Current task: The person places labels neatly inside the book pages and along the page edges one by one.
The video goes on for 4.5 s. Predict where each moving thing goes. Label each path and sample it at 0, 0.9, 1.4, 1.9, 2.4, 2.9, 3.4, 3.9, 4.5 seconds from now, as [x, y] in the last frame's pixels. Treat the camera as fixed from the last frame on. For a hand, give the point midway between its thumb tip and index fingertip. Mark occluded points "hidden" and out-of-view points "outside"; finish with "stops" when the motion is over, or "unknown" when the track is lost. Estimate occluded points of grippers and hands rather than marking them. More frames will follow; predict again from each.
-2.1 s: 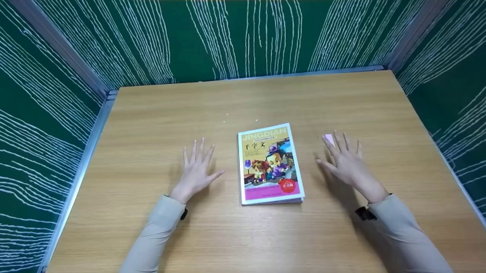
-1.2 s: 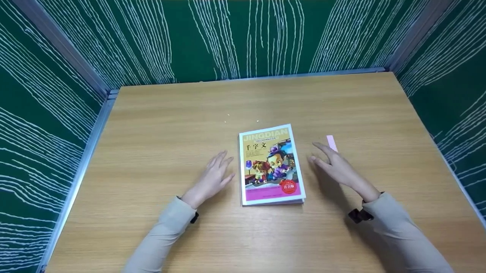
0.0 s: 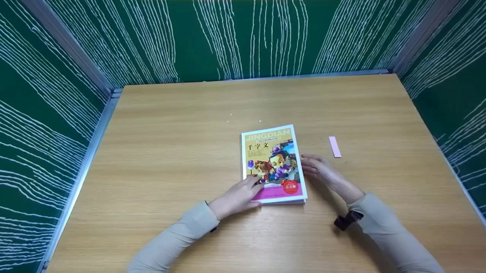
illustrated children's book: [273, 165] [273, 165] [273, 164] [271, 163] [269, 163] [268, 164] [268, 165] [267, 165] [258, 164]
left hand: [273, 193] [273, 195] [273, 194] [275, 189] [276, 179] [271, 169] [267, 166] [263, 170] [248, 178]
right hand: [312, 156] [317, 154] [315, 152] [311, 153] [299, 153] [285, 157] [275, 161] [272, 163] [273, 165]

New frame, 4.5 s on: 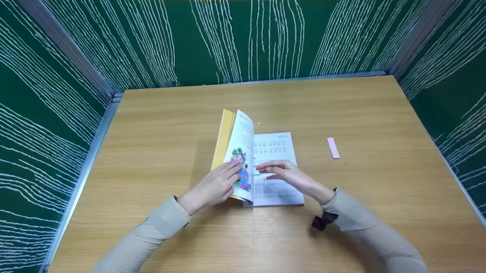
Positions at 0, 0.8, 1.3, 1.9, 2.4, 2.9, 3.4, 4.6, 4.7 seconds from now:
right hand: [271, 167] [289, 166] [298, 168] [313, 162] [329, 152] [340, 146] [345, 145] [345, 150] [345, 150]

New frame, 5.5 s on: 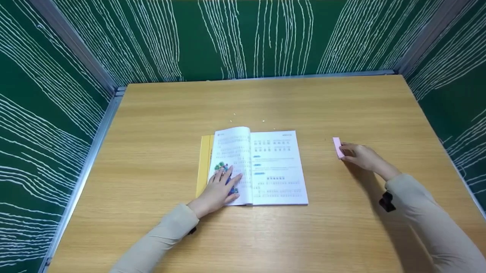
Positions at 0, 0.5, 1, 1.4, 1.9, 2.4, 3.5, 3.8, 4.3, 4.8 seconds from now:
pink sticky label: [338, 148] [338, 145] [338, 143] [337, 142] [340, 142] [344, 142] [350, 138] [349, 138] [345, 135] [336, 135]
right hand: [351, 151] [352, 146] [351, 142] [350, 141] [354, 138] [360, 137] [370, 135] [367, 135] [365, 133] [357, 132]

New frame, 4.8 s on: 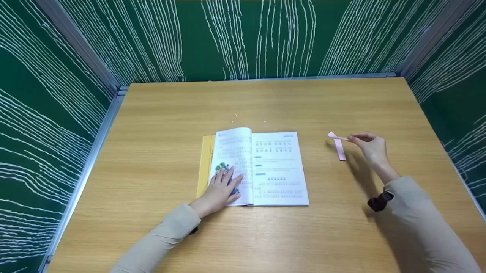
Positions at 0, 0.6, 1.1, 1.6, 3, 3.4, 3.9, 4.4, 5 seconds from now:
pink sticky label: [338, 137] [327, 139] [315, 140] [306, 140] [302, 142] [303, 142] [299, 143] [305, 142] [305, 142]
right hand: [358, 135] [347, 135] [334, 135] [323, 135] [317, 135] [318, 132] [308, 143] [304, 148] [301, 148]

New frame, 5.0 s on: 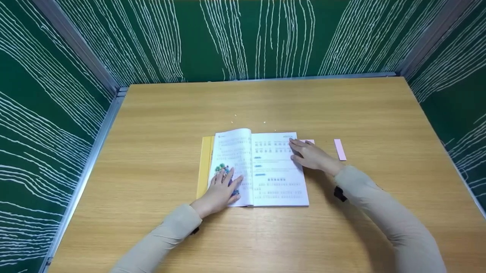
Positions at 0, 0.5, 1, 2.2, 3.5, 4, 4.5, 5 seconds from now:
right hand: [300, 148] [299, 149] [300, 151] [330, 149] [352, 152] stops

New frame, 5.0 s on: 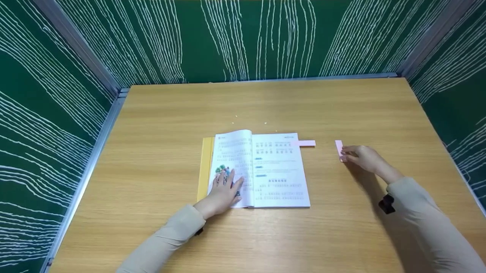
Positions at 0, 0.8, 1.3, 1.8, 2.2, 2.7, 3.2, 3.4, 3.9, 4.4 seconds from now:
pink sticky label: [340, 149] [340, 146] [340, 145] [341, 145] [343, 145] [345, 143] [347, 141] [348, 140] [342, 140] [336, 138]
right hand: [353, 153] [354, 147] [355, 145] [357, 143] [360, 142] [363, 139] [368, 136] [368, 136] [361, 137] [358, 137]

